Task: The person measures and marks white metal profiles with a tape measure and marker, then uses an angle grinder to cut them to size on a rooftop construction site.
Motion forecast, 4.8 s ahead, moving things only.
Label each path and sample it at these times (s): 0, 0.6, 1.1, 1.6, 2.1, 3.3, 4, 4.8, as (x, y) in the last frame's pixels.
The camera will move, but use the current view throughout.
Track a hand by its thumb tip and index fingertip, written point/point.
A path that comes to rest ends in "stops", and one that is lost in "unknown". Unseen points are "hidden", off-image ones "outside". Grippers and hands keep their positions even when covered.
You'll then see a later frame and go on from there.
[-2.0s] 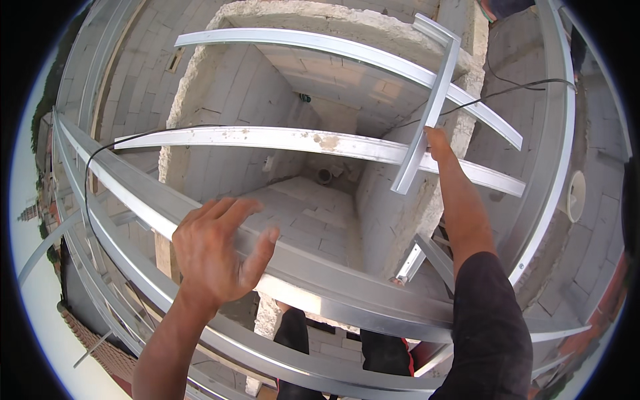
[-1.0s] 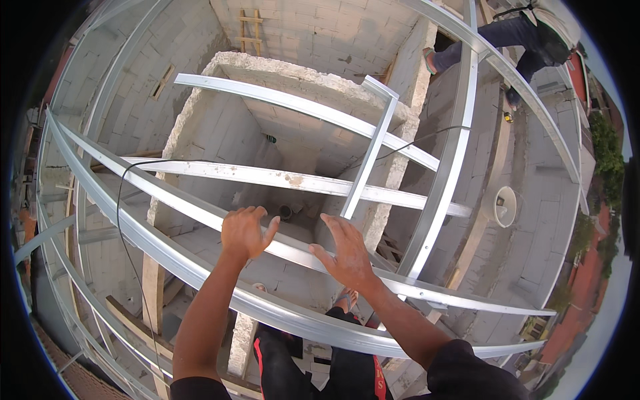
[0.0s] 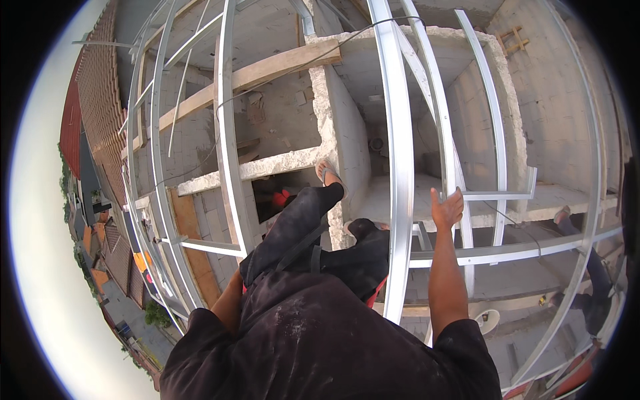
left hand: (250, 251)/(245, 249) (256, 195)/(237, 199) (261, 186)/(244, 196) (263, 186)/(249, 198) (264, 182)/(250, 196) (264, 192)/(264, 215) (254, 188)/(264, 212) (245, 214)/(275, 229)
right hand: (432, 191)/(460, 190) (406, 169)/(438, 155) (436, 178)/(455, 164) (408, 142)/(429, 142) (245, 120)/(233, 112) (204, 97)/(223, 95) (204, 153)/(198, 153) (197, 155)/(200, 156)

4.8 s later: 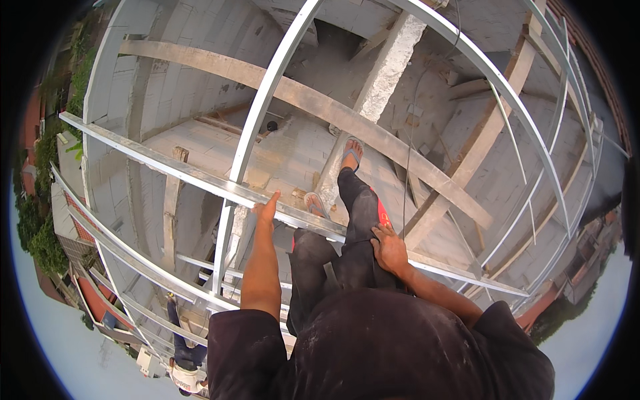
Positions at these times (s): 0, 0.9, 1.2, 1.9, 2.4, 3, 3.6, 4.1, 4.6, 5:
left hand: (281, 192)/(255, 205) (285, 188)/(258, 205) (281, 187)/(257, 204) (278, 199)/(254, 217) (311, 195)/(279, 205) (329, 182)/(305, 187) (362, 53)/(327, 67) outside/(318, 5) unknown
right hand: (374, 241)/(375, 227) (392, 229)/(391, 219) (400, 213)/(400, 206) (466, 64)/(479, 59) (456, 68)/(472, 61) (453, 76)/(468, 63) (451, 77)/(464, 67) (458, 63)/(466, 61) outside outside

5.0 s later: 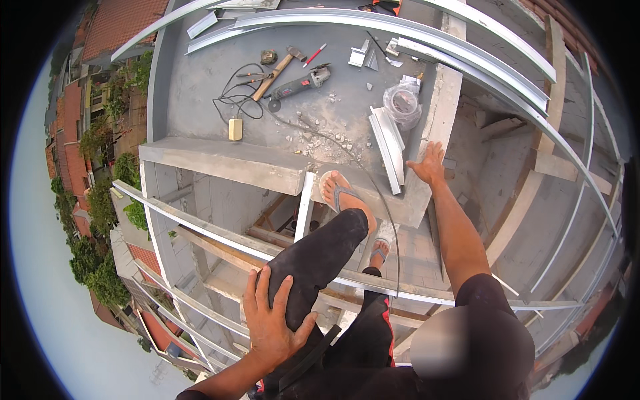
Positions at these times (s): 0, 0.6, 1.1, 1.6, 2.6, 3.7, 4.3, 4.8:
left hand: (308, 316)/(289, 280) (307, 273)/(295, 234) (285, 127)/(269, 121) (143, 146)/(185, 131) (127, 133)/(144, 131) (137, 33)/(152, 29) (107, 90)/(116, 83) (110, 78)/(115, 76)
right hand: (411, 162)/(433, 140) (424, 174)/(441, 151) (359, 153)/(368, 123) (353, 81)/(368, 65) (84, 73)/(85, 63) (88, 146)/(87, 141) (121, 183)/(124, 182) (146, 119)/(155, 118)

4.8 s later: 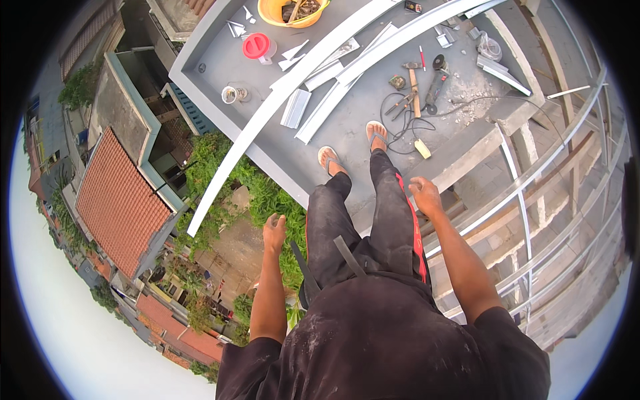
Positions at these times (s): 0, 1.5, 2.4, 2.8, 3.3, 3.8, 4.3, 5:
white metal channel profile: (402, 36) (375, 52) (352, 74) (346, 78) (344, 86) (355, 79) stops
green tape measure with yellow blade: (397, 82) (397, 82) (397, 82) (397, 82) (397, 82) (397, 80) (333, 88) (321, 99)
left hand: (283, 216)/(276, 213) (326, 120)/(317, 95) (291, 150)/(285, 135) (279, 157)/(279, 152) (282, 148)/(278, 145) (276, 131)/(265, 125) (312, 79)/(331, 76) (328, 96)/(323, 93)
right hand: (412, 185)/(413, 180) (330, 96)/(333, 96) (362, 54)/(361, 54) (354, 59)/(366, 65) (352, 64)/(358, 69) (399, 87)/(398, 71) (337, 101)/(330, 72) (329, 96)/(326, 93)

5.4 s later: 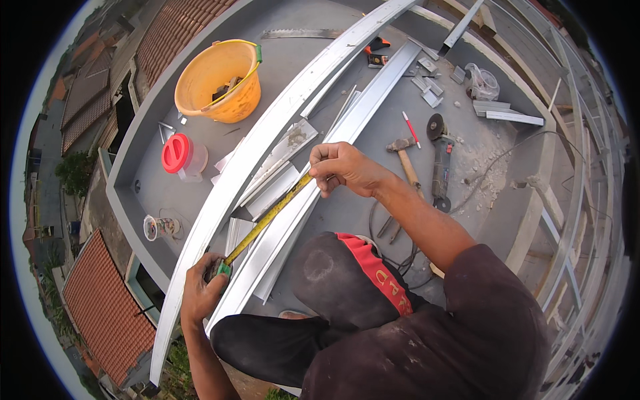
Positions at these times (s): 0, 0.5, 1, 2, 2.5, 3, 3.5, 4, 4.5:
white metal channel profile: (305, 195) (305, 195) (315, 171) (315, 186) (308, 176) (302, 178) (302, 175) (302, 176) (305, 188)
green tape measure with yellow blade: (219, 270) (209, 322) (199, 327) (208, 304) (217, 305) (222, 292) (222, 289) (225, 293) (223, 305)
left hand: (225, 277)/(223, 262) (217, 316)/(216, 318) (206, 323)/(207, 327) (217, 296)/(216, 300) (224, 296)/(225, 300) (233, 282)/(233, 286) (230, 276)/(230, 281) (233, 283)/(235, 286) (231, 293)/(234, 296)
right hand: (317, 165)/(322, 164) (368, 128)/(368, 138) (327, 146)/(324, 153) (327, 152)/(322, 153) (318, 147)/(317, 150) (320, 148)/(319, 152) (323, 164)/(326, 172) (314, 170)/(309, 172) (300, 176)/(312, 185)

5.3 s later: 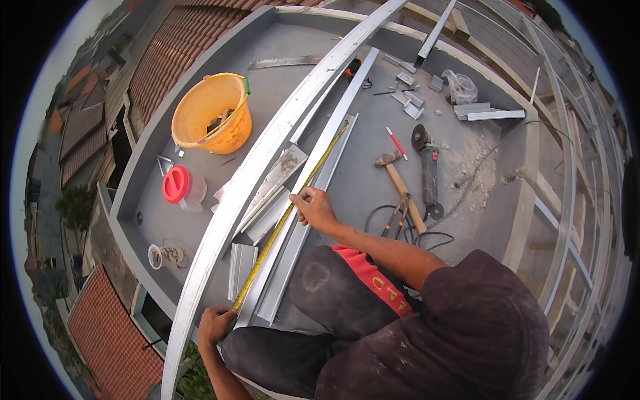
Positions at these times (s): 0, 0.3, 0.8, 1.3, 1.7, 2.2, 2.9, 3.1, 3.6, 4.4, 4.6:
white metal channel profile: (298, 190) (306, 173) stops
green tape measure with yellow blade: (226, 322) (217, 307) (259, 300) (264, 303) (260, 298) (260, 303) (253, 302) (254, 295) (251, 301) (244, 306) (244, 304)
red marker with white cap: (397, 143) (397, 143) (397, 143) (397, 143) hidden hidden (391, 138) (397, 134) (359, 181) (344, 216) (338, 215)
left hand: (234, 312)/(231, 314) (225, 295)/(223, 301) (261, 282)/(260, 291) (267, 291)/(263, 297) (265, 286)/(258, 292) (265, 291)/(259, 298) (259, 289)/(254, 297) (257, 286)/(252, 296) (254, 294)/(249, 304) (249, 300)/(243, 307) (248, 301)/(243, 308)
right hand: (292, 196)/(299, 205) (305, 187)/(303, 193) (298, 178)/(293, 183) (330, 143)/(326, 147) (357, 94)/(354, 97) (355, 95)/(357, 100) (399, 143)/(404, 140) (399, 134)/(406, 132) (366, 180)/(364, 179) (348, 214)/(349, 216) (344, 214)/(341, 221)

